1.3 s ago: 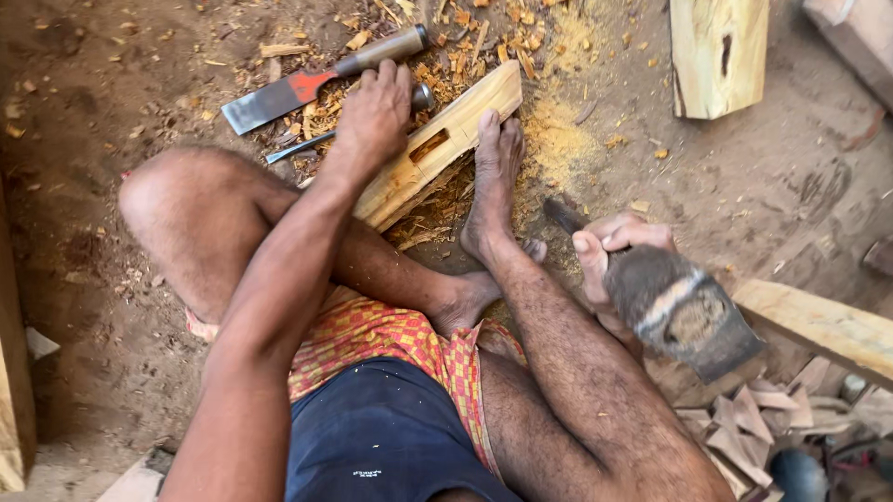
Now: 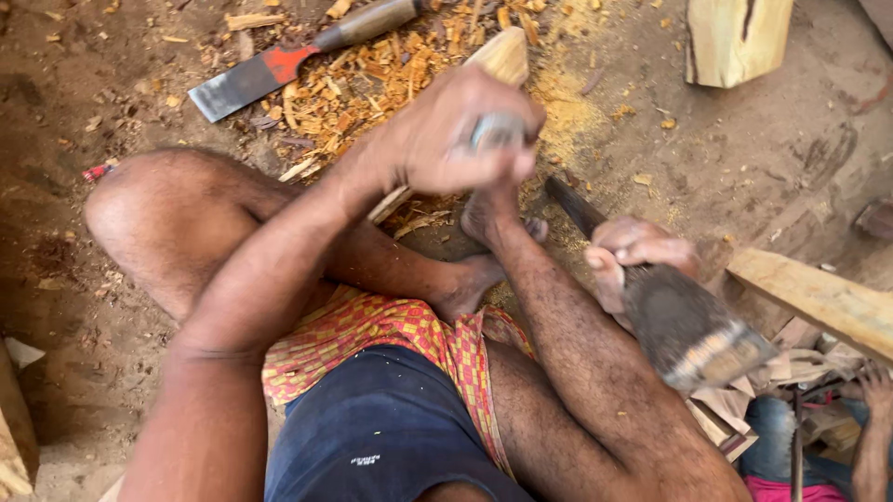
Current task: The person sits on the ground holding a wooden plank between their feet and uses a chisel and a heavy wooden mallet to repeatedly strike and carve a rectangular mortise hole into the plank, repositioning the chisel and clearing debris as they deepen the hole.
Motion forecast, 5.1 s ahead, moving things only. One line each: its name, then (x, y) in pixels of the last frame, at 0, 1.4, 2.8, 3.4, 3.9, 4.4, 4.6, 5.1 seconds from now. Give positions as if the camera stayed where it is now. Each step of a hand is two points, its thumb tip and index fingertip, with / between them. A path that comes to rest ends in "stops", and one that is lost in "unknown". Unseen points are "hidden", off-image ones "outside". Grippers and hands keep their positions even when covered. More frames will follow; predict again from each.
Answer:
narrow dark mortise chisel: (495, 134) hidden hidden (503, 111) (583, 21) outside (491, 62) (589, 27)
heavy adze with dark wooden handle: (663, 296) (634, 323) (627, 330) (672, 332) (655, 313) (651, 323) (659, 333) (663, 303)
left hand: (520, 156)/(515, 139) (614, 42)/(576, 58) unknown
right hand: (489, 129)/(499, 117) (562, 280)/(593, 266) (528, 236)/(558, 227) (602, 299)/(642, 293) (594, 280)/(629, 280) (575, 286)/(616, 277) (581, 302)/(617, 290) (594, 267)/(629, 261)

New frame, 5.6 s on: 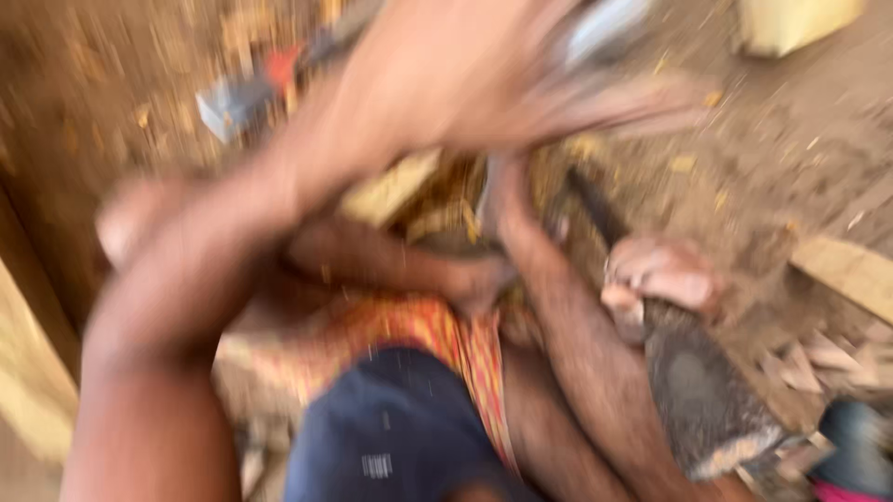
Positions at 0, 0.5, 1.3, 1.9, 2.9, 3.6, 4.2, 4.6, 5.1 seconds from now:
narrow dark mortise chisel: (603, 31) (426, 133) (465, 164) (408, 92) hidden hidden (365, 173) (405, 118) (431, 144)
heavy adze with dark wooden handle: (677, 342) (680, 333) (691, 347) (702, 341) (580, 177) (553, 245) (644, 261) (726, 313) (746, 307)
left hand: (554, 121)/(559, 3) (422, 102)/(417, 68) (520, 215)/(487, 162) (478, 118)/(440, 121) (451, 168)/(429, 78) (403, 174)/(411, 137) (419, 190)/(386, 176) (501, 161)/(455, 128) (498, 176)/(460, 149)
right hand: (588, 297)/(644, 262) (510, 107)/(527, 89) (487, 113)/(500, 93) (477, 126)/(488, 114) (523, 196)/(532, 142) (511, 196)/(541, 119) (501, 97)/(532, 73) (497, 102)/(503, 88) (505, 96)/(508, 80)

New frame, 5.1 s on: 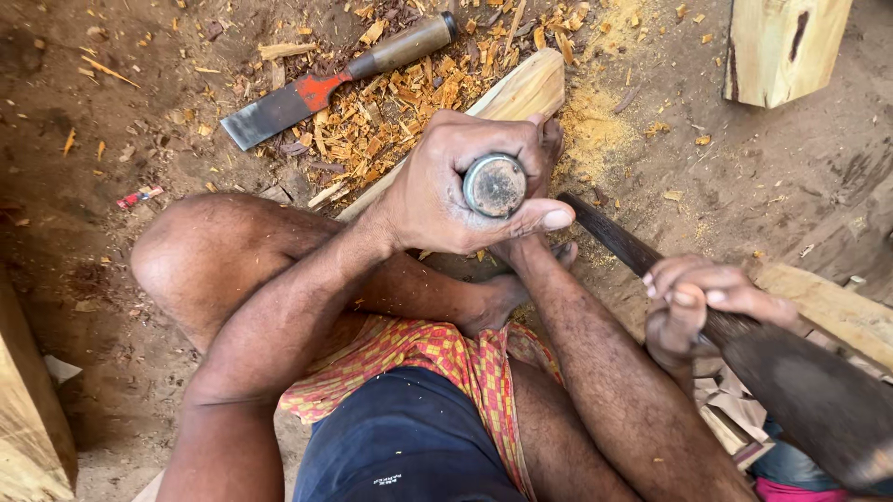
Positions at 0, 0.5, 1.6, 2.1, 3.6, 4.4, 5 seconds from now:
narrow dark mortise chisel: (494, 185) (493, 196) (488, 140) (530, 182) (395, 228) (416, 233) (400, 216)
heavy adze with dark wooden handle: (739, 335) (661, 289) (680, 330) (655, 342) (757, 263) (811, 321) (801, 291)
left hand: (559, 220)/(522, 192) (533, 229)/(518, 199) (534, 214)/(495, 119) (571, 223)/(545, 141) (336, 262)/(346, 259) (431, 248)/(430, 256) (345, 237)/(353, 248)
right hand: (526, 131)/(522, 113) (527, 141)/(528, 99) (532, 125)/(513, 110) (487, 153)/(513, 104) (547, 146)/(553, 110) (536, 144)/(558, 110) (544, 146)/(551, 107)

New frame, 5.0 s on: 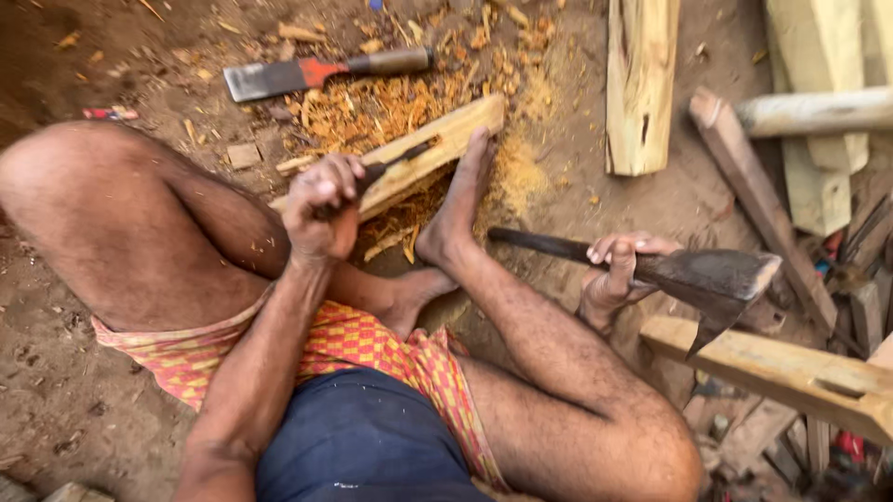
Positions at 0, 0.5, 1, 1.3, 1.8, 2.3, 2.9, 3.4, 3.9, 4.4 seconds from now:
narrow dark mortise chisel: (370, 174) (366, 134) (362, 162) (369, 169) (380, 181) (361, 113) (430, 82) (471, 136) (484, 122) (498, 105)
heavy adze with dark wooden handle: (663, 268) (656, 273) (664, 287) (668, 283) (671, 274) (660, 263) (652, 299) (630, 257) (604, 285) (609, 324)
left hand: (320, 178)/(320, 200) (371, 98)/(390, 137) (357, 166)/(363, 191) (368, 168)/(376, 196) (347, 205)/(347, 220) (430, 159)/(380, 134) (486, 92)/(446, 96) (514, 146)/(492, 139) unknown
right hand: (489, 139)/(490, 139) (483, 140)/(482, 142) (478, 137)/(492, 148) (483, 139)/(492, 145) (468, 134)/(491, 136) (483, 142)/(490, 145) (488, 144)/(493, 152) (479, 157)/(463, 157) (478, 160)/(465, 161) (475, 168)/(463, 168)

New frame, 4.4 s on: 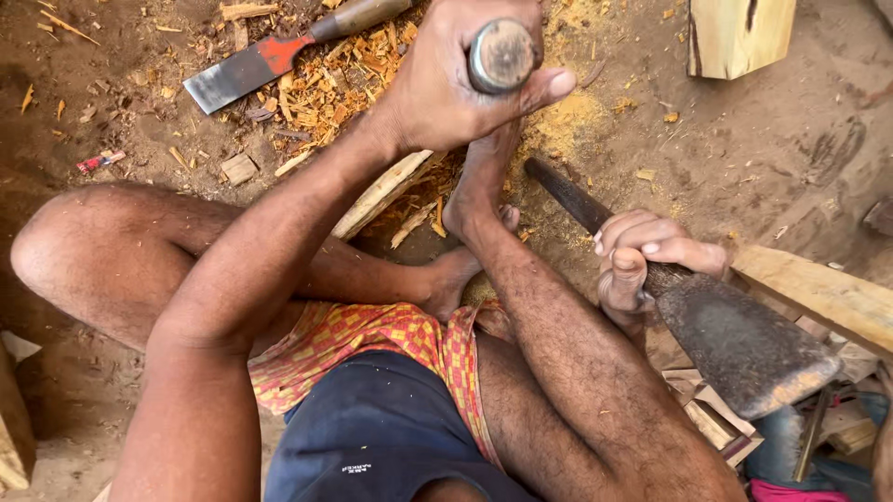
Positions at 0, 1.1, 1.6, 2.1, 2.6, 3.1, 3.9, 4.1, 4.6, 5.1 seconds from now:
narrow dark mortise chisel: (501, 57) (522, 31) (430, 10) (551, 41) (523, 77) (499, 110) (480, 38) (457, 46) outside (534, 5)
heavy adze with dark wooden handle: (684, 296) (713, 319) (763, 330) (748, 313) (711, 321) (720, 318) (721, 308) (717, 317) (732, 318) (715, 337)
left hand: (568, 92)/(514, 78) (604, 81)/(579, 14) (458, 72)/(485, 70) (595, 43)/(566, 79) (666, 14)/outside (539, 124)/(516, 123) (538, 70)/(512, 102) (485, 62)/(480, 96) outside/(584, 10) (620, 77)/(571, 52)
right hand: (500, 117)/(491, 108) (480, 132)/(473, 120) (728, 295)/(746, 297) (701, 280)/(726, 282) (658, 280)/(690, 279) (663, 280)/(695, 280) (539, 153)/(576, 151) (461, 125)/(490, 121) (463, 127)/(481, 121) (472, 119)/(481, 112)

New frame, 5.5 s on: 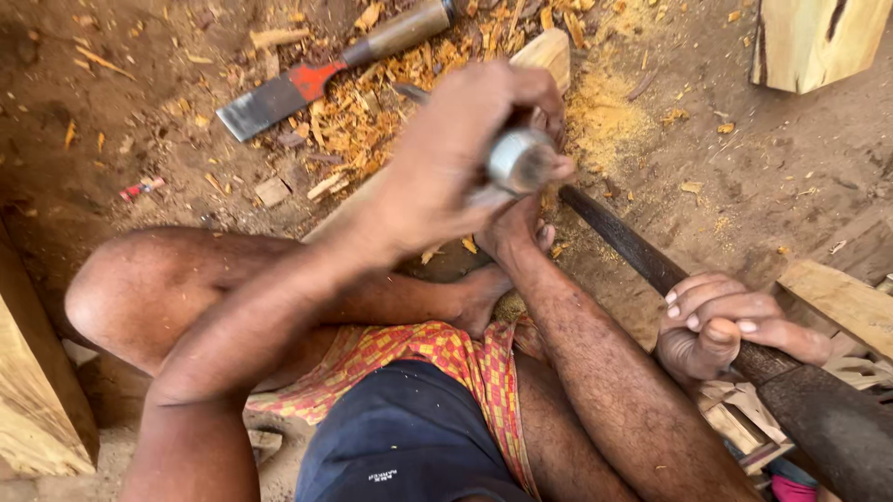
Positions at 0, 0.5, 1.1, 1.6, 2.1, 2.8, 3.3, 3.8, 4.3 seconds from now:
narrow dark mortise chisel: (505, 151) (433, 116) (356, 138) stops
heavy adze with dark wooden handle: (765, 367) (722, 353) (743, 307) (755, 290) (744, 262) (757, 306) (755, 330) (758, 267) (766, 249)
wooden plank with rectangular mortise: (377, 192) (377, 192) (377, 192) (477, 169) (425, 100) (455, 142) (453, 169) stops
left hand: (629, 185)/(585, 93) (522, 177)/(459, 86) outside (444, 215)/(423, 126) (388, 158)/(367, 81) (429, 209)/(410, 119) (402, 86)/(364, 82) (270, 329)/(247, 304) (209, 271)/(197, 255)
right hand: (513, 133)/(511, 119) (539, 117)/(543, 101) (653, 238)/(703, 136) (685, 255)/(716, 238) (676, 227)/(700, 221) (541, 107)/(557, 79) (539, 113)/(561, 97) (545, 118)/(560, 82) (546, 131)/(560, 86)

